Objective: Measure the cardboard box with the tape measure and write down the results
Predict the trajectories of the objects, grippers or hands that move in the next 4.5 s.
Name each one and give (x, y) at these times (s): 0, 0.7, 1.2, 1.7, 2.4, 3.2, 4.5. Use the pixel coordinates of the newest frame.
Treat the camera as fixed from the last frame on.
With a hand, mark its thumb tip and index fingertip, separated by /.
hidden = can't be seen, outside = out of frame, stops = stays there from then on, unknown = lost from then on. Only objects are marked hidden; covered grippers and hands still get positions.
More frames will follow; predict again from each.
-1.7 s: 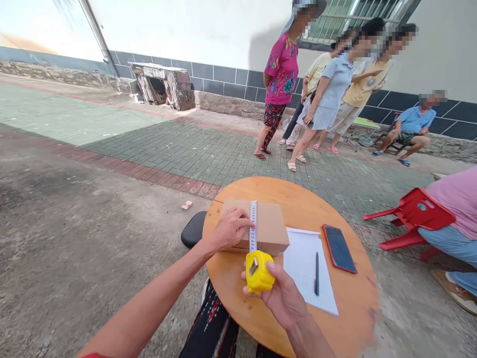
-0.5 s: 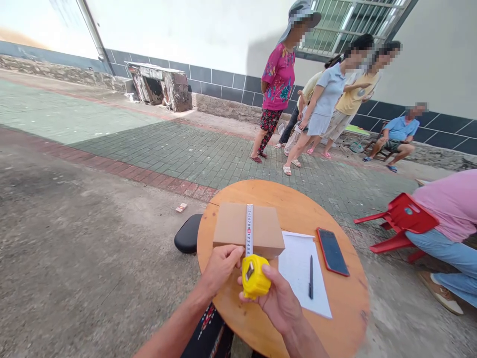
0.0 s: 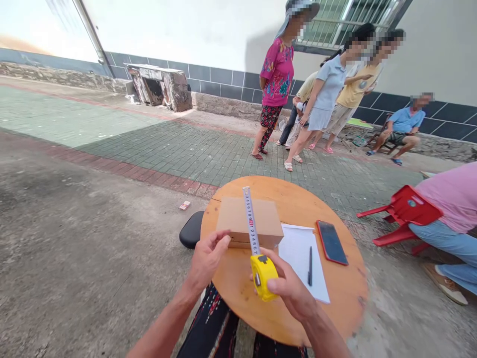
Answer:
yellow tape measure: (264, 276) outside (265, 350) (250, 214) (247, 210) stops
black pen: (310, 266) (310, 266) (310, 266) (310, 266) (311, 266) (433, 357) (321, 303)
left hand: (229, 237)/(230, 232) (225, 272)/(222, 261) (246, 325)/(253, 314) (233, 311)/(238, 305) (284, 257)/(296, 250) (274, 272)/(284, 268) (280, 296)/(286, 288)
right hand: (269, 286)/(256, 253) outside/(260, 337) outside/(256, 313) (246, 226)/(247, 207) (321, 271)/(308, 269) (419, 351)/(409, 341) (303, 287)/(299, 291)

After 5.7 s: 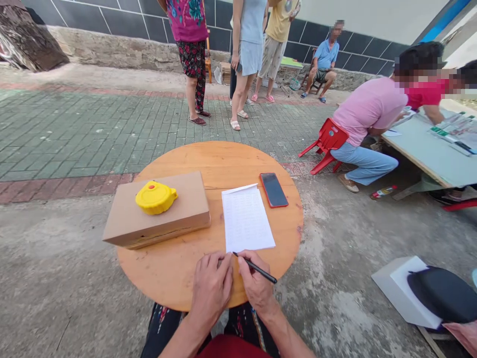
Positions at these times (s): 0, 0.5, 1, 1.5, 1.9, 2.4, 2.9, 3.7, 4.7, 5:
black pen: (255, 266) (261, 257) (248, 248) (246, 248) (245, 248) (246, 249) (247, 248) stops
right hand: (242, 257)/(237, 260) (244, 250)/(240, 247) (236, 244)/(233, 247) (235, 244)/(232, 248) (234, 244)/(231, 248) (235, 245)/(232, 250) (236, 243)/(233, 247) stops

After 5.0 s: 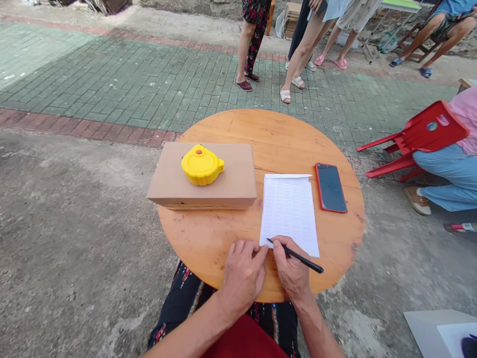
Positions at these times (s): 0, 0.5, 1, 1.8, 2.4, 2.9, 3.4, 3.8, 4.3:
black pen: (295, 255) (295, 255) (299, 257) (300, 256) (301, 257) (298, 256) (302, 257) (317, 258) (308, 249)
left hand: (258, 261)/(269, 247) (259, 260)/(269, 247) (258, 260)/(269, 249) (259, 260)/(269, 248) (260, 259)/(270, 248) (259, 260)/(270, 248) (259, 260)/(270, 248) (260, 261)/(269, 249) (262, 268)/(271, 259)
right hand: (276, 241)/(271, 244) (276, 241)/(271, 245) (281, 241)/(275, 244) (281, 242)/(275, 245) (282, 241)/(276, 244) (280, 241)/(274, 243) (282, 242)/(277, 245) (296, 243)/(290, 243) (304, 236)/(299, 224)

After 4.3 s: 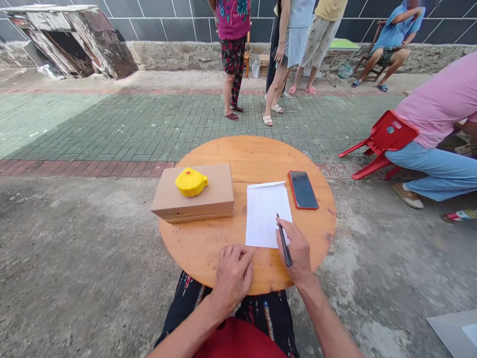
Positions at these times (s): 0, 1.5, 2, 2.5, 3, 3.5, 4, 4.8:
yellow tape measure: (191, 182) (229, 183) (255, 225) (243, 304) outside (290, 312) (263, 204) (267, 210)
brown cardboard box: (194, 194) (186, 195) (194, 233) (189, 244) stops
black pen: (283, 241) (274, 229) stops
right hand: (278, 230)/(273, 221) (209, 189)/(226, 173) (252, 228)/(251, 218) outside/(226, 301) outside (295, 357)/(284, 295) (255, 207)/(256, 205) (267, 209)/(263, 213)

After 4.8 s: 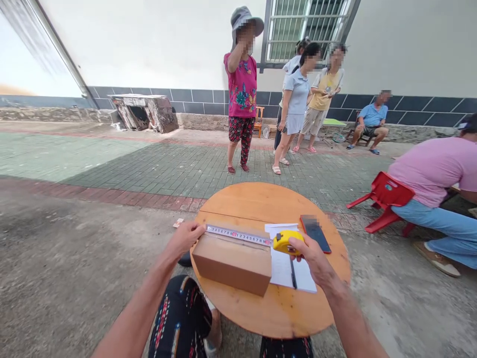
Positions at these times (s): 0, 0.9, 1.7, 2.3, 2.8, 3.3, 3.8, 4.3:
yellow tape measure: (288, 242) (219, 349) (214, 343) (247, 354) (246, 305) (245, 271) (244, 247) (242, 252)
brown cardboard box: (233, 258) (233, 258) (233, 258) (232, 254) (238, 223) (240, 224) (234, 224) (234, 224)
left hand: (208, 225)/(198, 235) (242, 223)/(235, 229) (242, 228)/(241, 232) (211, 263)/(217, 240) (224, 208)/(229, 201) (233, 230)/(236, 217) (223, 226)/(224, 214) (220, 231)/(221, 219)
right hand: (290, 238)/(286, 243) outside/(223, 308) (218, 346)/(225, 299) outside/(246, 307) unknown

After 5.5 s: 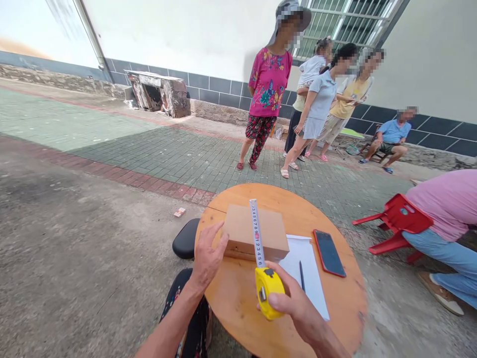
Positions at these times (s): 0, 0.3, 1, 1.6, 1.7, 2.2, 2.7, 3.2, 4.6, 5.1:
yellow tape measure: (269, 291) (265, 334) (255, 356) (259, 232) (252, 225) stops
black pen: (302, 276) (302, 276) (302, 276) (302, 276) (302, 276) (302, 276) (302, 276) (330, 299) outside (336, 329)
left hand: (228, 237)/(227, 225) (235, 280)/(237, 281) (219, 314)/(224, 293) (215, 315)/(223, 311) (216, 315)/(223, 312) (222, 267)/(214, 243) (210, 279)/(206, 262) outside (244, 228)/(270, 218) outside
right hand: (268, 297)/(260, 266) outside/(251, 305) outside/(243, 311) (257, 252)/(255, 219) (252, 240)/(250, 212) (285, 247)/(281, 241) (311, 280)/(298, 274) (332, 299)/(322, 292) (346, 332)/(339, 327) (316, 310)/(311, 308)

